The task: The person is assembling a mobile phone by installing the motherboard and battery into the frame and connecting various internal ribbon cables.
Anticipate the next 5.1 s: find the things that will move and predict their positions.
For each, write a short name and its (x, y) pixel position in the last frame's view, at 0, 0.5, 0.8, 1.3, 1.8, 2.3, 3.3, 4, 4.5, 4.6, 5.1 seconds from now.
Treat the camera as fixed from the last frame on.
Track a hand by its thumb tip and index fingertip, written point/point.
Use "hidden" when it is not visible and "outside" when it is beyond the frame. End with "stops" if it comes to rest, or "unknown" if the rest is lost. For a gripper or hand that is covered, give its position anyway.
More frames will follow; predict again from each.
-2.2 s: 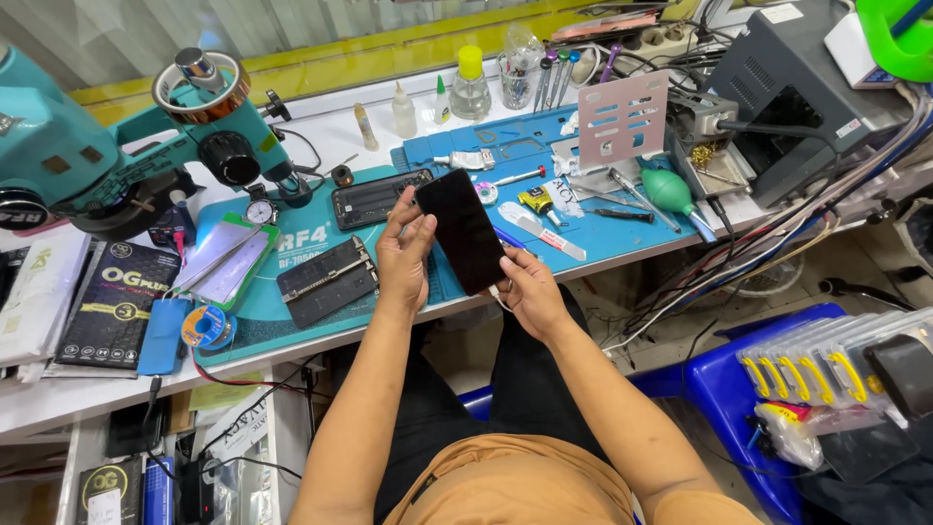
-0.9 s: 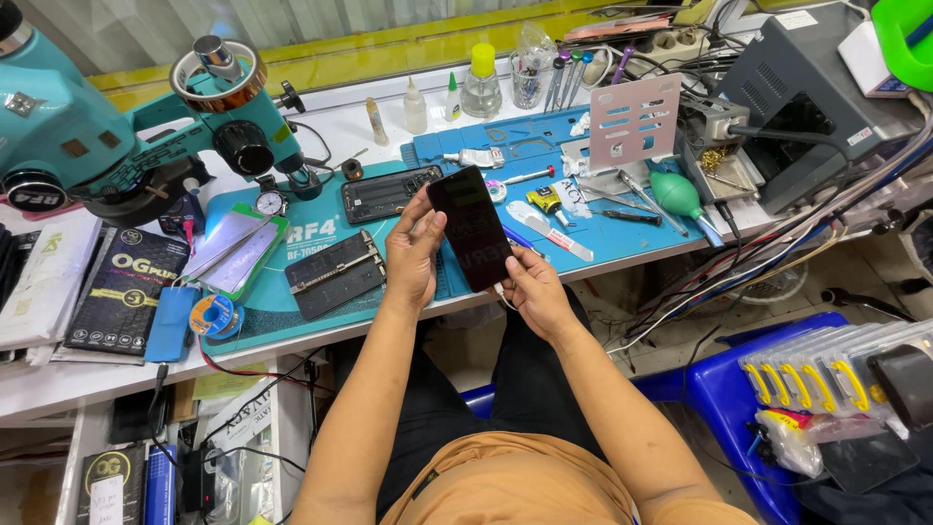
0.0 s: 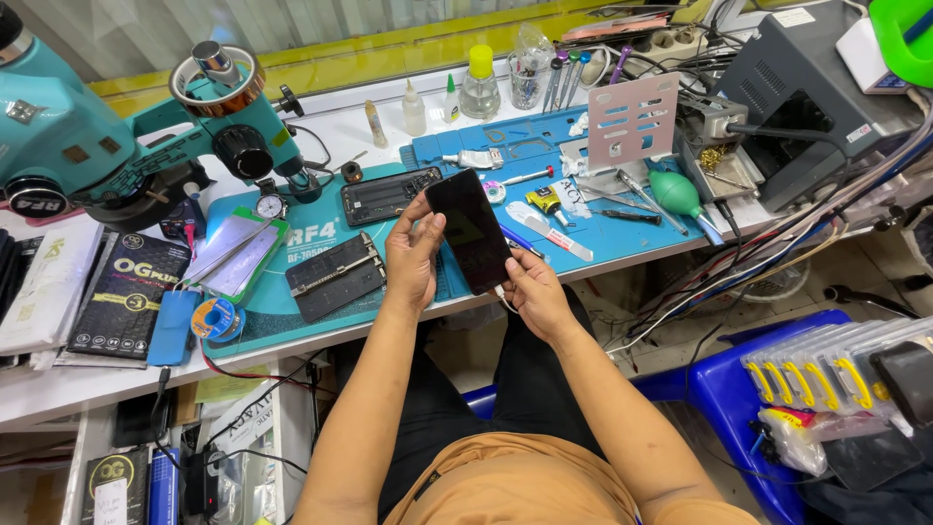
left hand: (441, 219)/(436, 207) (410, 212)/(424, 204) stops

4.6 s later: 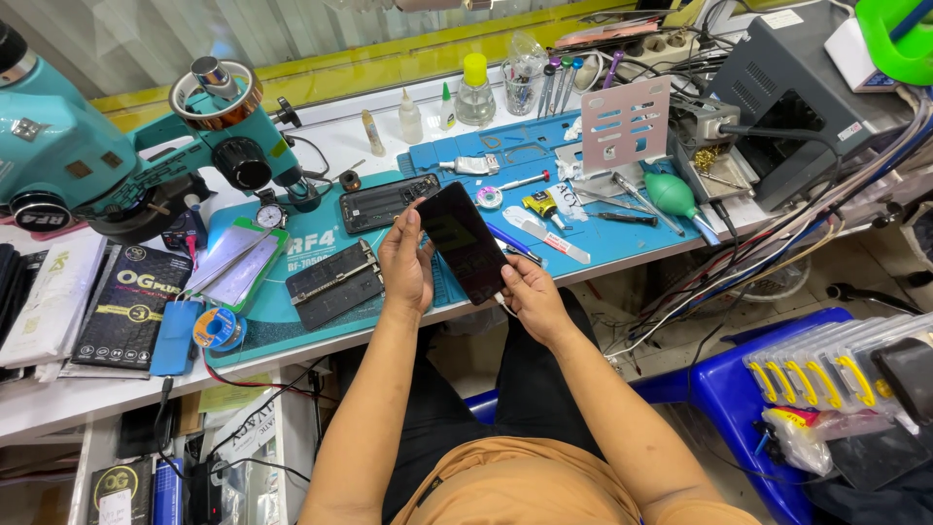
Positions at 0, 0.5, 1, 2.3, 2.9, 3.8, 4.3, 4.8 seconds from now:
black smartphone with open back: (462, 244) (462, 243) (463, 233) (426, 240) (433, 237) (434, 238) (459, 306) (465, 288)
white charging cable: (622, 351) (622, 351) (619, 349) (609, 336) (601, 337) hidden hidden hidden
left hand: (414, 218)/(420, 206) (413, 217)/(420, 204) (419, 217)/(425, 204) (432, 237)/(430, 192) (443, 230)/(444, 208) (441, 224)/(451, 211) (466, 296)/(466, 279) (493, 286)/(446, 261)
right hand: (505, 267)/(493, 261) (506, 266)/(493, 260) (504, 267)/(494, 256) (474, 280)/(479, 278) (479, 280)/(484, 274) (570, 354)/(581, 348) (490, 309)/(482, 298) (501, 303)/(499, 288)

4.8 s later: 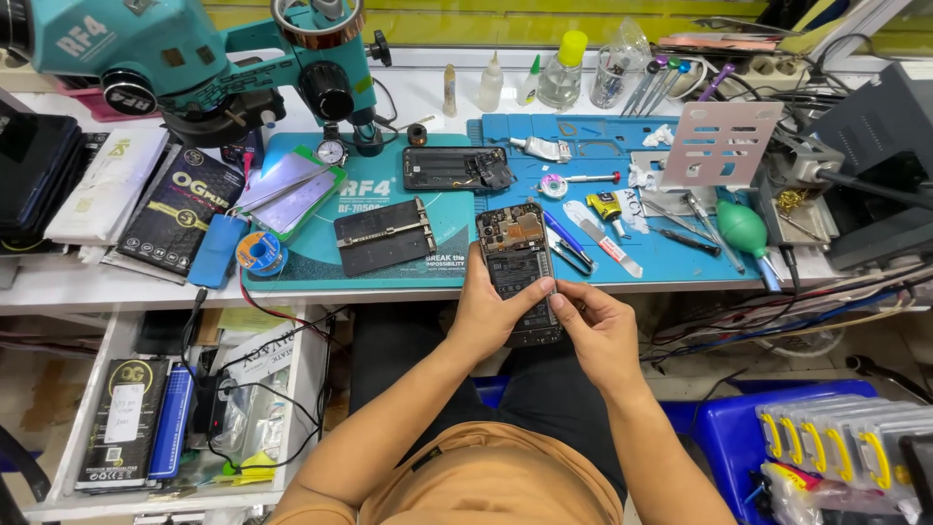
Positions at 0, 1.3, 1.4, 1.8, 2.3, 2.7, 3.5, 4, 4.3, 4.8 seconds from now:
black smartphone with open back: (519, 274) (524, 280) (531, 289) (539, 302) (544, 301) (547, 301) (552, 299) (546, 303) (525, 278) (516, 270)
left hand: (553, 279)/(507, 242) (562, 291)/(515, 245) (565, 300)/(521, 249) (575, 319)/(535, 266) (574, 319)/(540, 270) (575, 320)/(545, 269) (571, 322)/(544, 275) (573, 324)/(535, 269) (562, 279)/(517, 249) (557, 267)/(505, 239)
right hand: (551, 297)/(551, 282) (564, 302)/(576, 266) (565, 298)/(577, 263) (575, 280)/(588, 246) (581, 281)/(594, 255) (586, 278)/(593, 261) (590, 275)/(600, 255) (584, 265)/(587, 257) (576, 278)/(571, 261) (559, 303)/(561, 282)

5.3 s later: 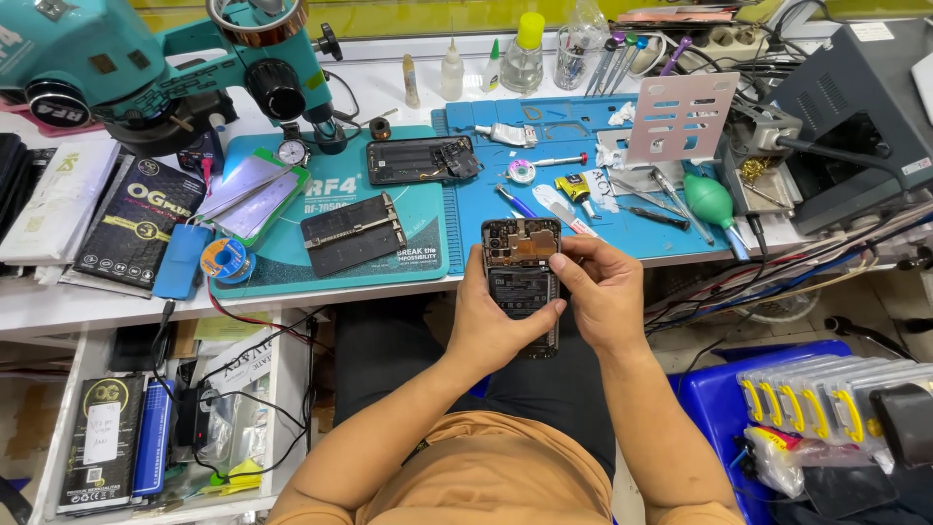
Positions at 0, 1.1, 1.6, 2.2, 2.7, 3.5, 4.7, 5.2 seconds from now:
black smartphone with open back: (522, 287) (528, 273) (527, 273) (525, 271) (529, 271) (519, 325) (500, 382) (528, 351)
left hand: (557, 305)/(505, 247) (548, 298)/(516, 251) (547, 293)/(515, 245) (543, 292)/(513, 249) (547, 295)/(516, 245) (522, 320)/(513, 308) (487, 370)/(488, 368) (345, 230)/(335, 202)
right hand: (555, 258)/(559, 244) (564, 255)/(576, 247) (565, 256)/(570, 250) (565, 255)/(579, 242) (567, 252)/(566, 242) (543, 280)/(520, 279) (524, 334)/(482, 327) (555, 310)/(521, 297)

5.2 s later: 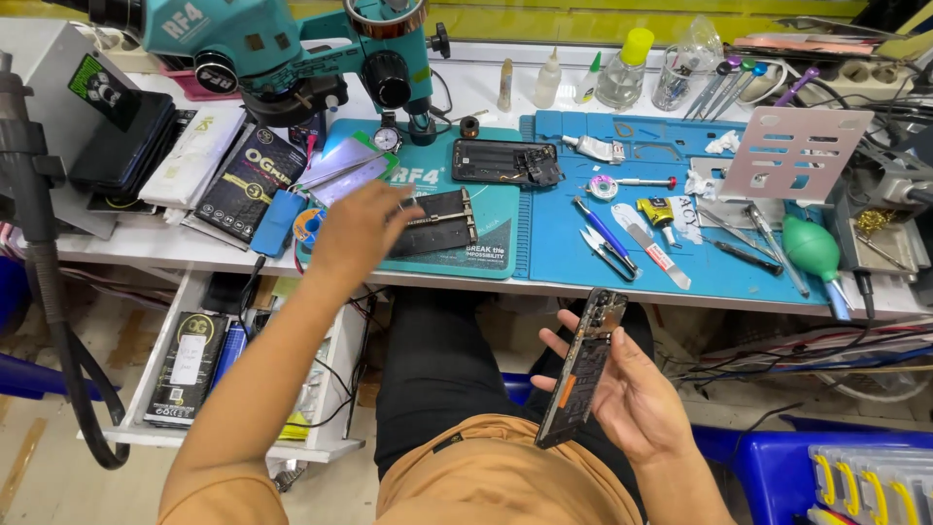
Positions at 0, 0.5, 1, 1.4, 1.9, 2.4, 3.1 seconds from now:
black smartphone with open back: (580, 367) (585, 358) (583, 333) (581, 286) (578, 303) (585, 305) (558, 301)
left hand: (421, 218)/(416, 190) (370, 124)/(372, 117) (386, 134)/(378, 125) (575, 314)/(557, 254) (571, 321)/(559, 270) (581, 331)/(567, 273) (556, 314)/(540, 270)
right hand: (616, 332)/(582, 313) (626, 325)/(588, 305) (632, 311)/(616, 306) (633, 263)/(610, 264) (641, 275)/(632, 257) (634, 279)/(640, 270) (791, 276)/(754, 307)

